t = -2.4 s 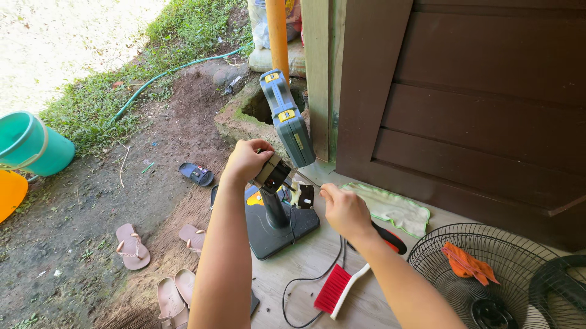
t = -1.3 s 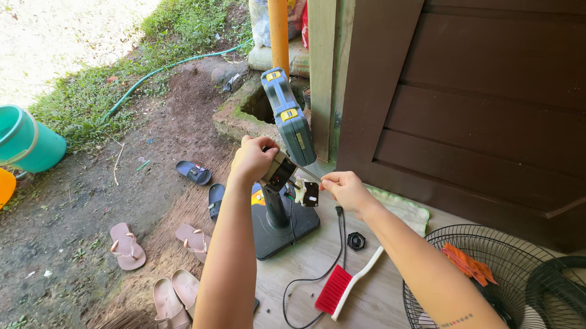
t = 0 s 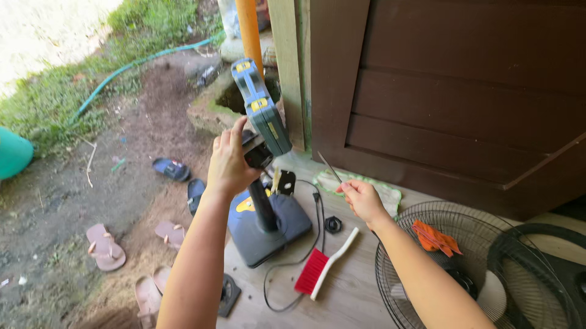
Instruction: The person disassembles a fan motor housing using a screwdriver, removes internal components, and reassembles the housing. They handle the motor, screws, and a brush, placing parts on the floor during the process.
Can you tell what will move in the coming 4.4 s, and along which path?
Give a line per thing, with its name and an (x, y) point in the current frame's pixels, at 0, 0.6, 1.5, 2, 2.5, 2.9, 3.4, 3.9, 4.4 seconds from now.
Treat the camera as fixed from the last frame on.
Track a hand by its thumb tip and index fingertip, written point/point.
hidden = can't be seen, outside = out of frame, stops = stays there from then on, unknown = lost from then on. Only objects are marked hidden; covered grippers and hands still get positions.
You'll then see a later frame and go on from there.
screwdriver with red and black handle: (346, 187) (345, 266) (332, 276) stops
white brush with red bristles: (320, 270) (320, 270) (283, 252) (251, 223) (209, 223) (232, 225) (327, 210) (319, 207) (303, 193)
left hand: (256, 171)/(242, 119) (261, 182)/(229, 141) (205, 214)/(194, 200) (196, 213)/(182, 204) (194, 207)/(181, 198) (200, 204)/(189, 193) (250, 197)/(250, 190) (273, 191)/(262, 185) (278, 193)/(259, 180)
right hand: (345, 185)/(339, 193) (352, 237)/(350, 238) (319, 264)/(319, 254) (262, 241)/(269, 241) (236, 238)/(235, 239) (256, 248)/(263, 248) (342, 243)/(342, 254) (324, 223)/(333, 231) (315, 210)/(323, 212)

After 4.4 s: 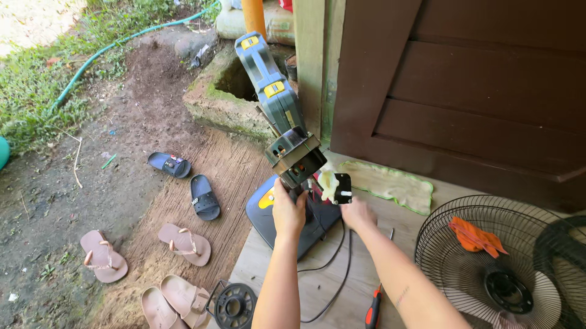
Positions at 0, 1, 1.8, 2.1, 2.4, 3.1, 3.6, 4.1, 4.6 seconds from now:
screwdriver with red and black handle: (377, 294) (377, 294) (377, 294) (377, 294) (377, 294) (373, 306) (362, 287) (361, 296) (361, 296)
white brush with red bristles: (328, 187) (297, 261) (396, 228) (392, 231) (394, 245) stops
stand fan with exposed motor: (296, 161) (277, 163) (271, 163) (269, 166) (279, 170) (279, 170) (279, 170) (279, 170) (281, 163)
black and white motor gearbox: (337, 187) (337, 187) (337, 187) (337, 187) (337, 187) (337, 187) (337, 187) (337, 187) (317, 196)
left hand: (307, 192)/(284, 177) (288, 195)/(276, 182) (281, 200)/(267, 191) (266, 208)/(260, 191) (259, 204)/(251, 188) (279, 238)/(281, 229) (265, 245)/(266, 237) (258, 226)/(257, 218) (265, 175)/(258, 158)
right hand: (340, 204)/(348, 206) (320, 293)/(333, 295) (390, 259)/(399, 244) (373, 260)/(378, 239) (346, 238)/(353, 236) (377, 297)/(371, 298) (332, 287)/(328, 284) (317, 267)/(315, 253) (317, 214)/(328, 177)

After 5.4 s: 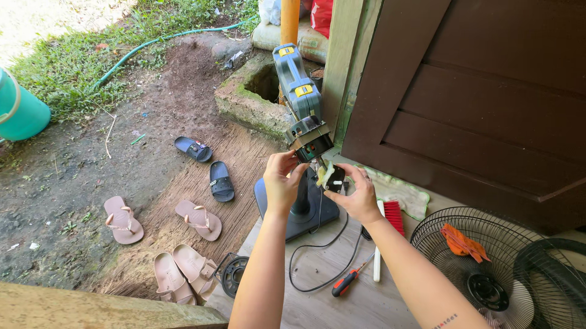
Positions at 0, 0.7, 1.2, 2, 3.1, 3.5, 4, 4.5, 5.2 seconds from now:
stand fan with exposed motor: (309, 141) (309, 139) (305, 138) (308, 145) (304, 145) (304, 145) (303, 144) (300, 144) (293, 140)
black and white motor gearbox: (332, 177) (331, 160) (325, 161) (321, 170) (300, 173) (298, 172) (297, 173) (287, 172) (282, 169)
left hand: (306, 164)/(295, 152) (303, 168)/(295, 156) (317, 176)/(287, 146) (331, 188)/(277, 137) (306, 194)/(277, 142) (305, 192)/(277, 144) (307, 183)/(284, 167) (298, 184)/(272, 168) (293, 181)/(266, 168)
right hand: (328, 194)/(338, 166) (322, 175)/(343, 155) (311, 177)/(333, 154) (326, 145)/(299, 116) (314, 172)/(310, 118) (321, 165)/(312, 117) (310, 168)/(312, 116) (311, 169)/(308, 118) (297, 165)/(301, 116)

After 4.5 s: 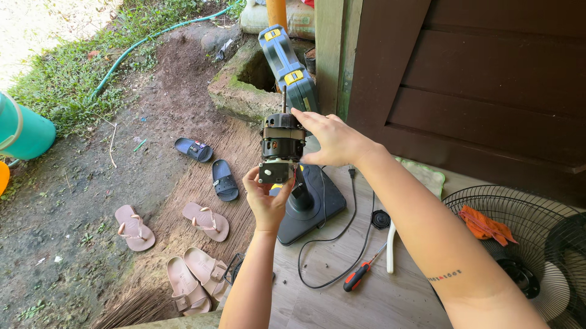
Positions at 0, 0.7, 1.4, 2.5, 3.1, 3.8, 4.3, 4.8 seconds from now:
stand fan with exposed motor: (283, 140) (275, 137) (288, 125) (268, 98) (269, 99) (268, 111) (289, 127) (298, 123)
black and white motor gearbox: (274, 172) (268, 170) (275, 156) (260, 131) (257, 129) (251, 140) (299, 156) (315, 152)
left hand: (293, 180)/(264, 166) (287, 177)/(257, 166) (289, 165)/(263, 153) (270, 135)/(250, 129) (269, 138)/(249, 121) (257, 151)/(242, 130) (313, 165)/(271, 140) (318, 164)/(278, 138)
right hand: (304, 163)/(295, 107) (288, 160)/(287, 106) (297, 152)/(299, 101) (271, 113)/(287, 71) (271, 120)/(290, 72) (272, 136)/(284, 88) (299, 153)/(297, 94) (309, 143)/(300, 86)

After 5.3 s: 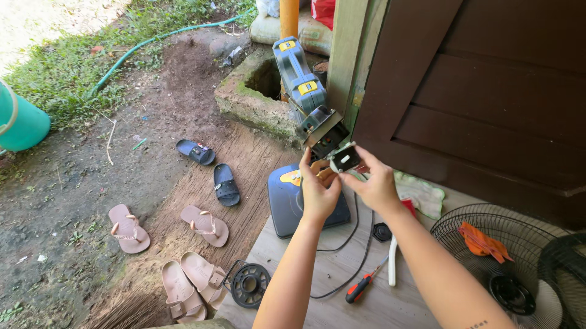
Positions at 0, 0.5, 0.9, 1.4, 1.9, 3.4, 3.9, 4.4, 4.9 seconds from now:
stand fan with exposed motor: (324, 133) (340, 131) (319, 142) (320, 143) (315, 146) (319, 158) (317, 161) (321, 150) (316, 149)
black and white motor gearbox: (346, 159) (366, 157) (347, 163) (345, 165) (340, 174) (342, 175) (342, 175) (342, 175) (338, 170)
left hand: (339, 177)/(308, 149) (339, 170)/(323, 148) (313, 142)/(292, 138) (305, 148)/(307, 147) (298, 145)/(305, 149) (340, 183)/(309, 163) stops
right hand: (340, 173)/(354, 142) (358, 167)/(369, 141) (344, 181)/(351, 151) (341, 183)/(355, 153) (335, 188)/(355, 157) (309, 162)/(316, 118) (304, 160)/(305, 119) (345, 195)/(356, 147) (338, 187)/(350, 162)

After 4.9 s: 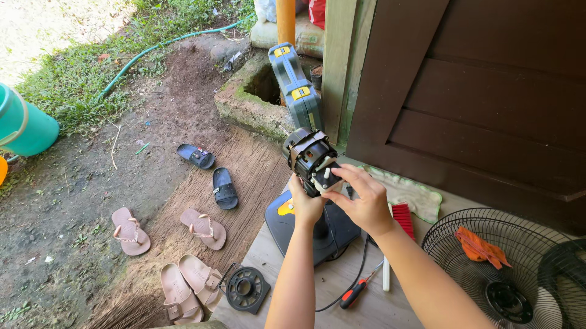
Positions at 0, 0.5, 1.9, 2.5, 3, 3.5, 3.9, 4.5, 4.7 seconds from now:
left hand: (330, 188)/(304, 168) (329, 196)/(299, 169) (311, 178)/(282, 151) (308, 175)/(280, 151) (304, 175)/(280, 150) (303, 175)/(279, 150) (306, 174)/(278, 150) (315, 177)/(280, 151) (313, 177)/(283, 151)
right hand: (327, 195)/(338, 171) (334, 189)/(343, 163) (325, 196)/(331, 175) (323, 197)/(328, 176) (319, 198)/(323, 176) (317, 197)/(334, 161) (320, 194)/(339, 163) (330, 191)/(348, 156) (329, 194)/(342, 168)

